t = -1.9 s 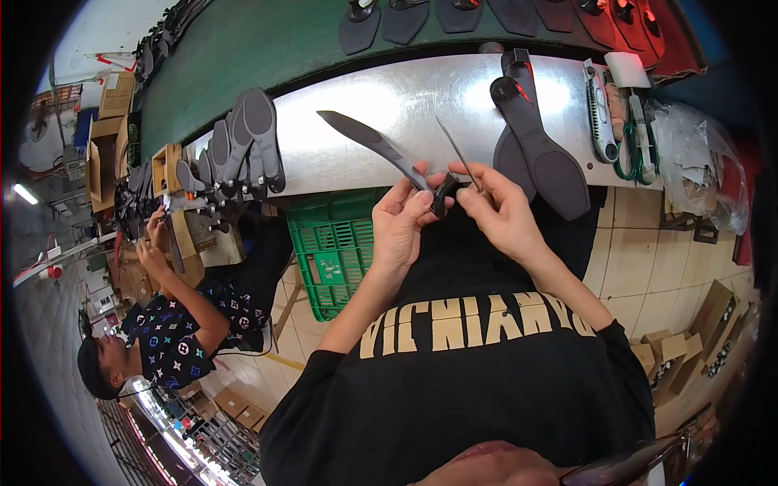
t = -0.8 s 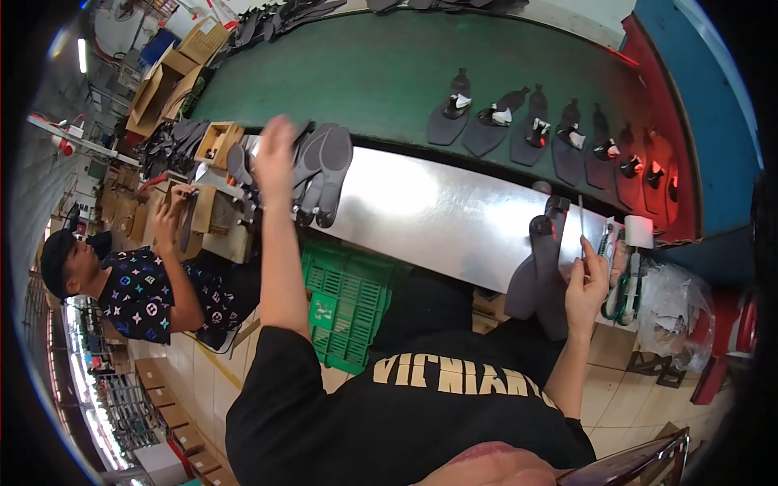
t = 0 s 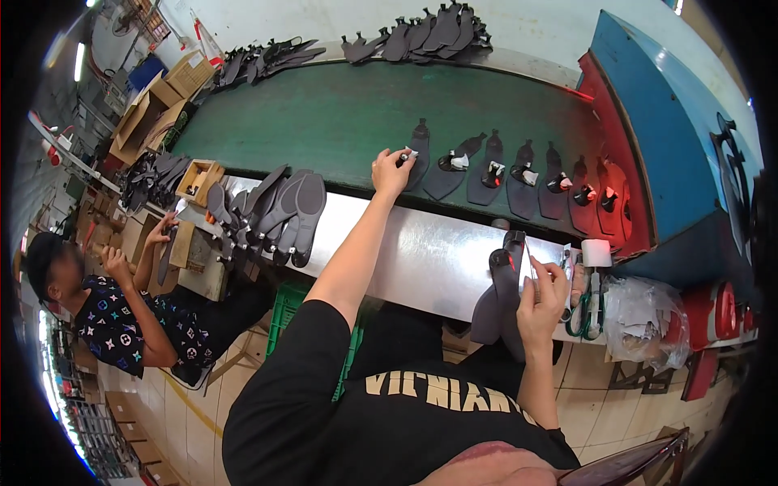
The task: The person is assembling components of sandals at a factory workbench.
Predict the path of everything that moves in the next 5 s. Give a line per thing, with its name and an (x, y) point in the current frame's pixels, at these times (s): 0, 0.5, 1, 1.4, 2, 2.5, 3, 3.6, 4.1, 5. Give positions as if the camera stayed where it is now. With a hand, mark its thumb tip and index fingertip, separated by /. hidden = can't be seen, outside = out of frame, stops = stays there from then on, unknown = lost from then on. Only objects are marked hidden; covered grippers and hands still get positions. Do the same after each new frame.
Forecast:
black heeled sandal sole: (415, 156) (419, 163) (449, 321) (455, 317) (454, 318) (457, 324) (453, 331) (448, 329) (446, 330) (438, 332)
left hand: (414, 159)/(409, 148) (411, 174)/(404, 159) (431, 311)/(436, 293) (423, 307)/(431, 285) (426, 312)/(434, 287) (425, 316)/(434, 295) (420, 329)/(439, 314) (426, 324)/(442, 302) (427, 319)/(441, 300) (427, 315)/(440, 317)
right hand: (532, 283)/(537, 262) (515, 311)/(513, 302) (492, 327)/(507, 309) (463, 340)/(474, 313) (461, 339)/(466, 309) (463, 340)/(464, 308) (456, 345)/(457, 315) (450, 343)/(450, 330) (442, 345)/(448, 333) (451, 335)/(460, 334)

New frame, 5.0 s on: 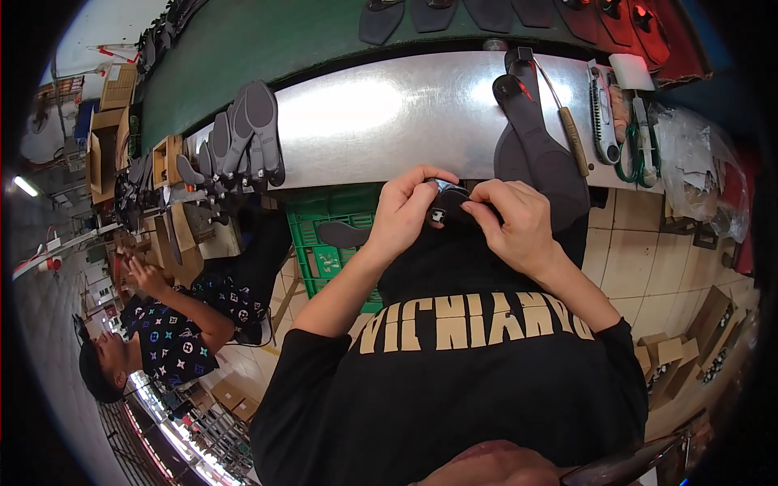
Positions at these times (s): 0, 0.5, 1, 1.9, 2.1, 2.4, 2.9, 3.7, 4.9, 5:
black heeled sandal sole: (455, 205) (455, 215) (416, 104) (453, 107) (474, 126) (477, 149) (471, 150) (370, 124) hidden hidden
black heeled sandal sole: (381, 18) (381, 18) (381, 18) (381, 18) (381, 18) (381, 18) (381, 18) (381, 18) (357, 3) (369, 1)
metal file with wooden handle: (564, 113) (564, 113) (564, 113) (453, 180) (444, 215) (457, 194) (430, 232) (436, 209) (557, 99) (559, 105)
left hand: (434, 185)/(454, 182) (445, 202)/(455, 194) (362, 167)/(372, 145) (406, 155)/(420, 159) (353, 163)/(413, 164) (330, 182)/(410, 175) (313, 170)/(398, 168) (364, 145)/(418, 158) (364, 15)/(341, 5) (374, 15)/(358, 5)
right hand: (472, 204)/(484, 201) (473, 210)/(479, 199) (569, 112)/(571, 90) (465, 196)/(453, 158) (456, 212)/(440, 179) (463, 203)/(438, 190) (454, 229)/(441, 224) (447, 220)/(451, 220) (576, 122)/(573, 95) (574, 119)/(572, 86)

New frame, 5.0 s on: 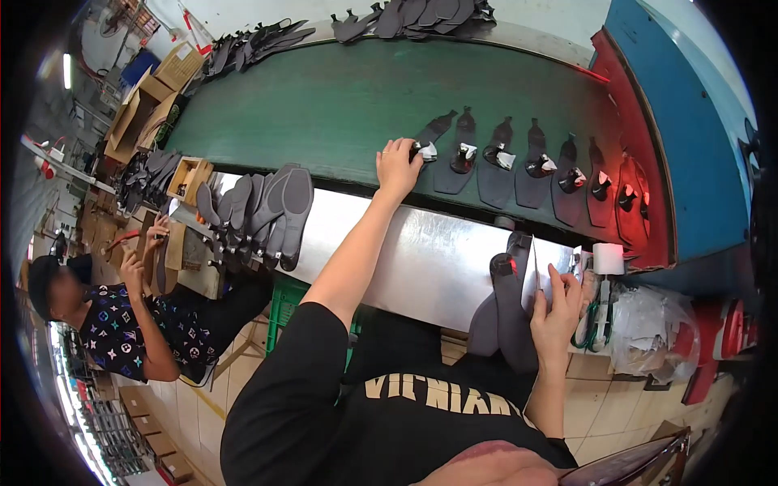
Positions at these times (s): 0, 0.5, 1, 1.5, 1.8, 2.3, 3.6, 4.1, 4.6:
black heeled sandal sole: (424, 148) (466, 322) (472, 329) (450, 335) (445, 342) (444, 344) (444, 343) (443, 341) (438, 351)
left hand: (421, 156)/(411, 140) (449, 297)/(457, 278) (426, 329)/(435, 310) (413, 322)/(420, 298) (412, 328)/(420, 304) (413, 334)/(422, 312) (421, 334)/(439, 311) (423, 330)/(439, 309) (416, 322)/(436, 308)
right hand: (548, 294)/(555, 269) (500, 323)/(503, 285) (466, 341)/(491, 329) (455, 358)/(468, 324) (452, 361)/(458, 330) (453, 364)/(456, 332) (442, 361)/(442, 345) (438, 356)/(446, 343) (443, 356)/(451, 345)

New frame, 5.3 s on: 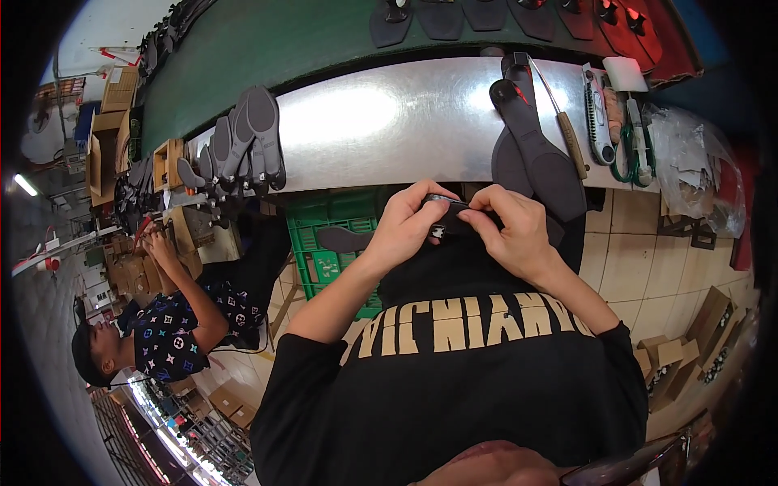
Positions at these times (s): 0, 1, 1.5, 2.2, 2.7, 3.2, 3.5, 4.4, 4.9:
black heeled sandal sole: (453, 217) (387, 110) (447, 100) (475, 118) (476, 115) (470, 148) (451, 155) (368, 112) (375, 100)
metal file with wooden handle: (563, 119) (556, 112) (442, 196) (459, 181) (455, 194) (447, 207) (455, 201) (447, 189) (442, 200)
left hand: (443, 202)/(455, 200) (348, 149)/(360, 139) (393, 145)/(408, 147) (409, 148)/(422, 158) (401, 146)/(423, 154) (340, 168)/(413, 167) (312, 193)/(405, 169) (378, 138)/(406, 162) (351, 136)/(385, 150)
right hand: (469, 214)/(480, 207) (564, 127)/(564, 104) (450, 207)/(437, 156) (468, 186)/(449, 169) (460, 199)/(449, 164) (452, 213)/(439, 176) (459, 206)/(444, 190) (452, 202)/(450, 195) (448, 213)/(446, 211)

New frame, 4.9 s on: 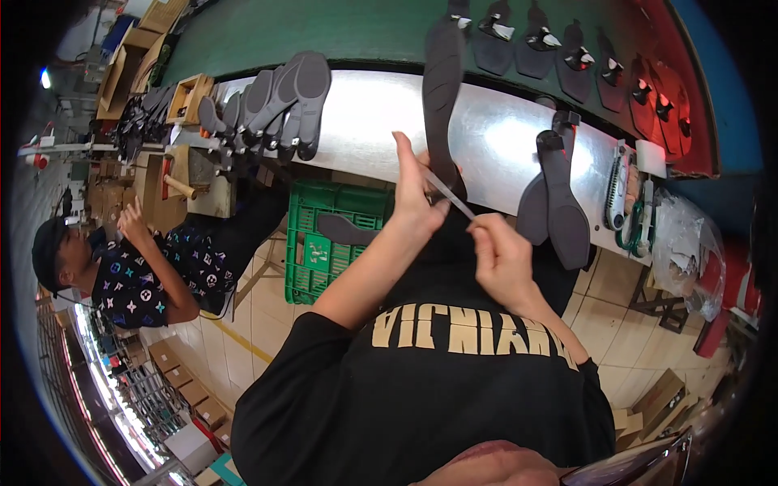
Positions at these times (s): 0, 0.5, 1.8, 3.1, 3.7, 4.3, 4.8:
black heeled sandal sole: (440, 107) (265, 103) hidden hidden hidden hidden hidden
black sole with heel flap: (349, 231) (349, 231) (423, 233) (428, 238) (457, 240) (419, 244) (420, 257)
metal file with wooden handle: (472, 219) (541, 200) (465, 255) (569, 172) (600, 178) stops
silver utility knife: (617, 186) (617, 186) (617, 186) (617, 186) (617, 180) (524, 218) (477, 240)
left hand: (408, 132)/(436, 156) (245, 121)/(242, 118) (433, 181)/(431, 159) (442, 179)/(457, 163) (456, 264)/(476, 206) (447, 236)/(443, 209) (447, 260)/(443, 232)
right hand: (477, 231)/(476, 230) (541, 209)/(535, 210) (428, 254)/(423, 236) (560, 198)/(554, 190) (615, 170)/(629, 147) (520, 229)/(510, 199) (469, 249)/(462, 215)

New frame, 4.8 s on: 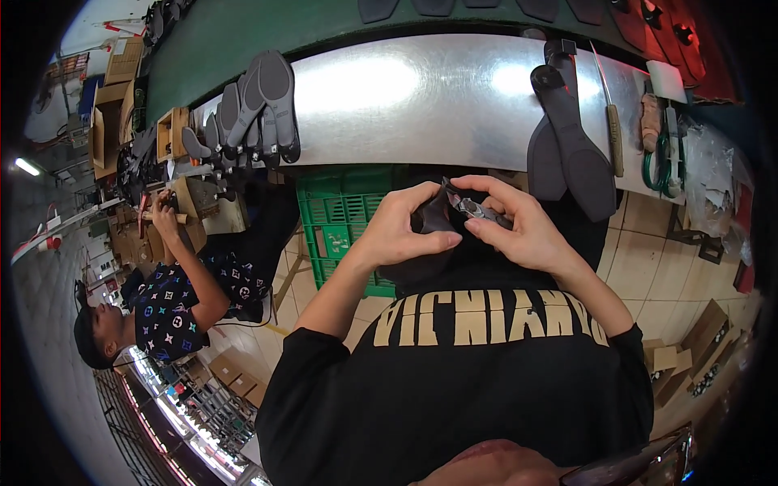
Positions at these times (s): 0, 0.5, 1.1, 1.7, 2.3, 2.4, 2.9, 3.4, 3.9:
silver utility knife: (481, 213) (478, 212) (479, 210) (475, 210) (475, 214) (475, 214) (474, 218) (501, 211) (640, 115)
left hand: (453, 240)/(445, 208) (447, 238)/(443, 212) (446, 236)/(443, 212) (444, 238)/(441, 219) (433, 238)/(441, 226) (432, 239)/(442, 226) (442, 234)/(442, 226) (439, 214)/(443, 217) (434, 212)/(439, 209)
right hand: (475, 224)/(461, 186) (471, 223)/(457, 185) (471, 222)/(456, 189) (468, 224)/(448, 186) (467, 229)/(447, 191) (469, 230)/(449, 193) (467, 226)/(451, 189) (473, 209)/(449, 181) (636, 111)/(643, 76)

